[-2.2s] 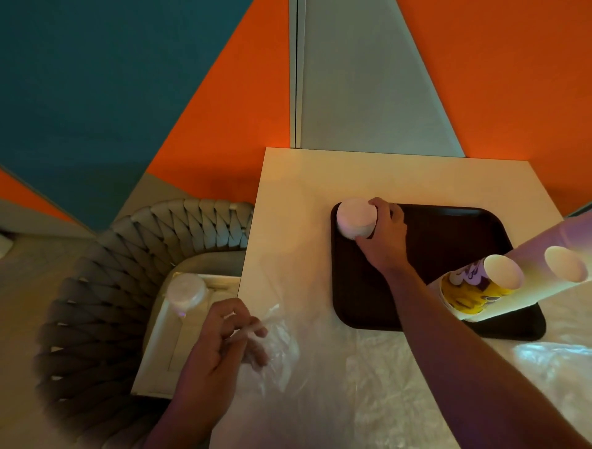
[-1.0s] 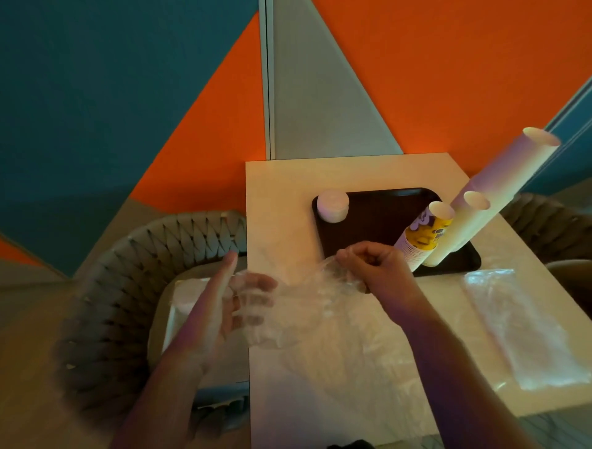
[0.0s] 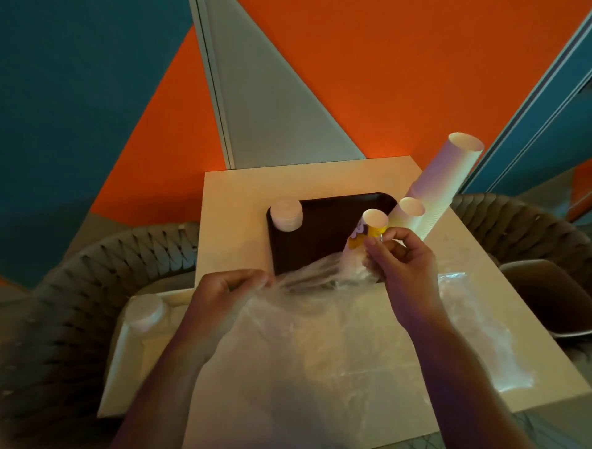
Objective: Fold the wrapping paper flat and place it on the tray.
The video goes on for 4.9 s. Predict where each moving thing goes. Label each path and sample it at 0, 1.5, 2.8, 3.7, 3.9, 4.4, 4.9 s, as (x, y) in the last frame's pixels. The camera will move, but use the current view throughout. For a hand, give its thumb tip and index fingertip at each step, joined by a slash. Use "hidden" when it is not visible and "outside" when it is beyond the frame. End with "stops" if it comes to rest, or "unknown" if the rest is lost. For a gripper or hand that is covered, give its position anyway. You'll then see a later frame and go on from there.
clear plastic wrapper: (314, 292) (432, 285) (442, 298) (457, 318) (490, 336) (473, 332) (469, 329)
left hand: (265, 272)/(277, 280) (413, 317)/(394, 261) (410, 344)/(383, 250) (414, 306)/(391, 268) (465, 317)/(457, 288) (451, 312)/(439, 284) (445, 316)/(436, 286)
right hand: (369, 239)/(380, 242) (501, 281)/(485, 242) (528, 329)/(503, 228) (500, 308)/(479, 301) (517, 306)/(494, 301) (496, 303)/(495, 283) (461, 336)/(464, 308)

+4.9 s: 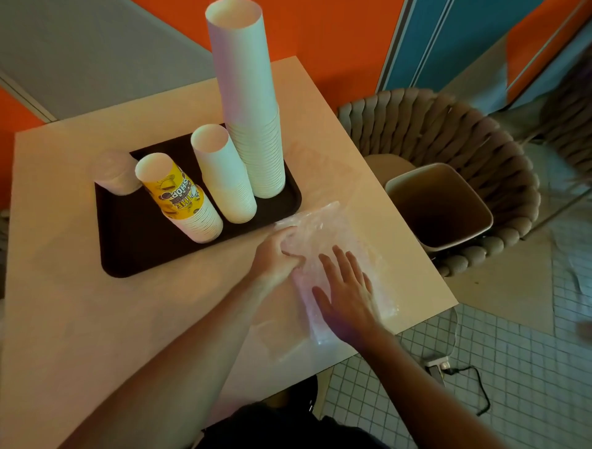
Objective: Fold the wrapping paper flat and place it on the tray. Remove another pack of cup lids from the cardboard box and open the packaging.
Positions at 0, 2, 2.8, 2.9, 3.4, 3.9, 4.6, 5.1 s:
left hand: (304, 262)/(298, 227) (332, 242)/(344, 219) (299, 264)/(307, 243) (270, 270)/(279, 251) (49, 345)/(60, 329) outside outside outside
right hand: (313, 283)/(321, 249) (312, 304)/(320, 271) (291, 300)/(299, 268) (274, 306)/(274, 273) (91, 350)/(80, 326) (18, 359)/(19, 309) (28, 358)/(22, 308) (27, 359)/(22, 309)

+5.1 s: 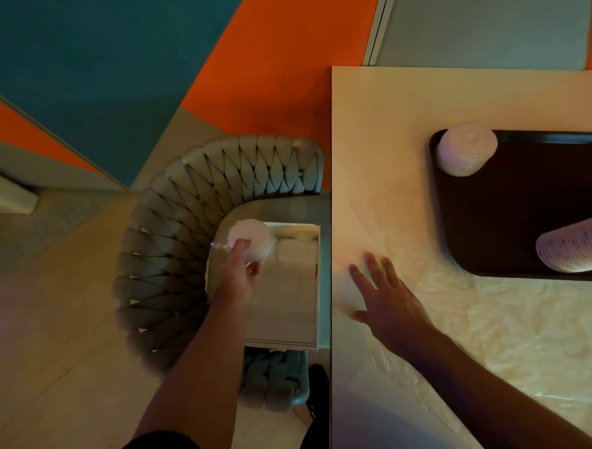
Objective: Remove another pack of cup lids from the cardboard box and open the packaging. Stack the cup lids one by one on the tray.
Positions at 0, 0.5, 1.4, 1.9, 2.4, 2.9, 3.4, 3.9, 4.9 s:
stack of white cup lids: (250, 241) (323, 270) outside outside outside outside outside outside outside
clear plastic lid sleeve: (247, 243) (321, 272) outside outside outside outside outside outside outside
left hand: (251, 242)/(247, 240) (339, 302)/(300, 235) outside outside outside outside outside outside outside
right hand: (350, 311)/(352, 258) (354, 303)/(334, 284) outside outside outside outside outside outside outside

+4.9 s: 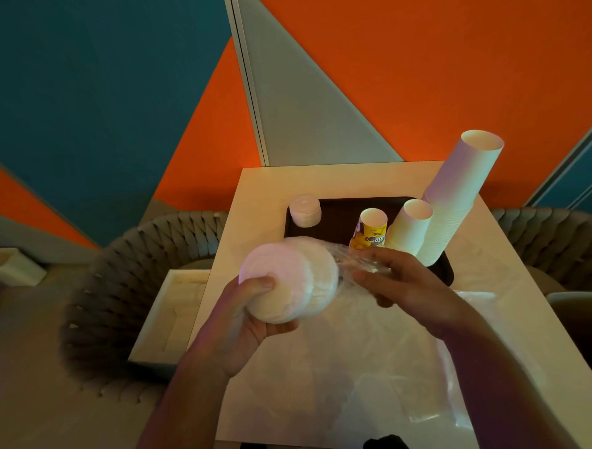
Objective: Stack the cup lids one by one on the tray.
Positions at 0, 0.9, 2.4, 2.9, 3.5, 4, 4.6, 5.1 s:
stack of white cup lids: (285, 280) (281, 282) (253, 293) (226, 273) (199, 263) (211, 266) (203, 272) (200, 263)
clear plastic lid sleeve: (328, 268) (315, 274) (256, 329) (222, 315) (184, 300) (195, 301) (192, 303) hidden
white cup lid: hidden hidden hidden (226, 268) (216, 256) (271, 244) (300, 264) (275, 254)
left hand: (275, 288)/(287, 263) (288, 283)/(289, 259) (262, 284)/(229, 251) (238, 265)/(224, 237) (210, 252)/(215, 238) (213, 268)/(211, 240) (203, 276)/(203, 247) (207, 265)/(199, 235)
right hand: (347, 271)/(341, 264) (319, 276)/(329, 276) (305, 262)/(304, 253) (213, 314)/(224, 237) (202, 293)/(228, 239) (256, 253)/(279, 246) (295, 268)/(303, 264) (203, 282)/(215, 228)

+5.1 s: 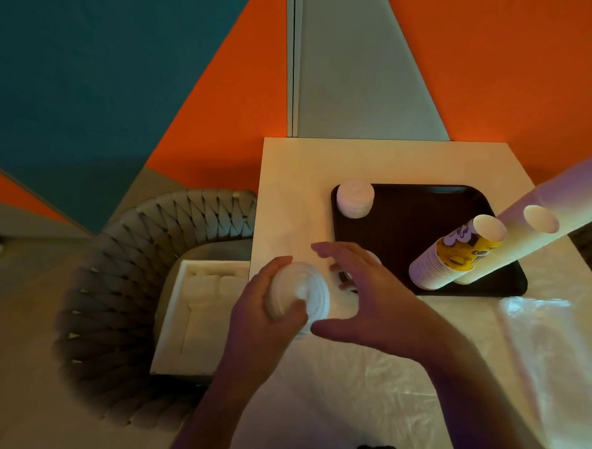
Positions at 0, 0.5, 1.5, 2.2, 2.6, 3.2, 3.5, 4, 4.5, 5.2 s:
stack of white cup lids: (298, 296) (303, 306) (318, 311) (321, 315) (319, 325) (322, 306) (315, 308) (305, 315) (310, 305) (320, 309)
clear plastic lid sleeve: hidden hidden hidden (310, 373) (301, 372) (316, 350) (313, 353) (303, 362) hidden hidden
white cup lid: hidden hidden (320, 302) (337, 292) (341, 276) (383, 249) (367, 263) (363, 265) (368, 268) (368, 268)
left hand: (306, 298)/(292, 256) (311, 299)/(302, 266) (325, 301)/(318, 266) (322, 309)/(322, 271) (324, 305)/(330, 287) (335, 310)/(327, 283) (327, 313)/(313, 274) (320, 320)/(300, 281) (320, 307)/(302, 265) (334, 308)/(321, 258)
right hand: (309, 326)/(310, 245) (301, 329)/(310, 266) (325, 306)/(348, 281) (361, 274)/(357, 273) (354, 273)/(368, 264) (362, 268)/(385, 242) (357, 280)/(371, 257) (354, 287)/(363, 269) (353, 249)/(351, 243) (330, 296)/(336, 273)

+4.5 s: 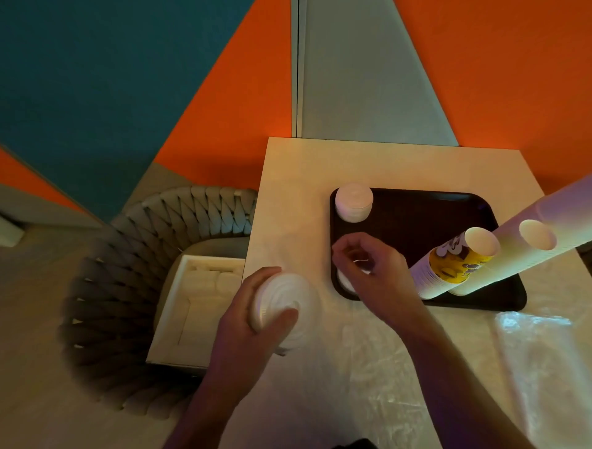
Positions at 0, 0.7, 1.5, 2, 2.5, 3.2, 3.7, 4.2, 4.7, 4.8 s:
stack of white cup lids: (285, 311) (292, 316) (295, 329) (287, 318) (276, 318) (279, 319) (283, 313) (286, 317) (275, 298) (271, 292)
clear plastic lid sleeve: hidden hidden hidden hidden (274, 363) (276, 366) (283, 360) (290, 354) (296, 348) (295, 342)
white cup lid: hidden (290, 306) (312, 281) (363, 264) (355, 271) (356, 273) stops
left hand: (295, 313)/(280, 271) (304, 316)/(297, 266) (303, 302)/(302, 298) (294, 319)/(285, 281) (286, 319)/(270, 277) (289, 319)/(272, 278) (296, 315)/(270, 268) (294, 319)/(272, 262) (271, 304)/(256, 256) (269, 296)/(255, 253)
right hand: (337, 256)/(335, 250) (305, 303)/(311, 281) (293, 331)/(313, 237) (340, 283)/(369, 251) (344, 292)/(359, 267) (346, 285)/(357, 271) (304, 290)/(302, 273) (320, 271)/(297, 267) (300, 311)/(287, 308) (296, 320)/(282, 311)

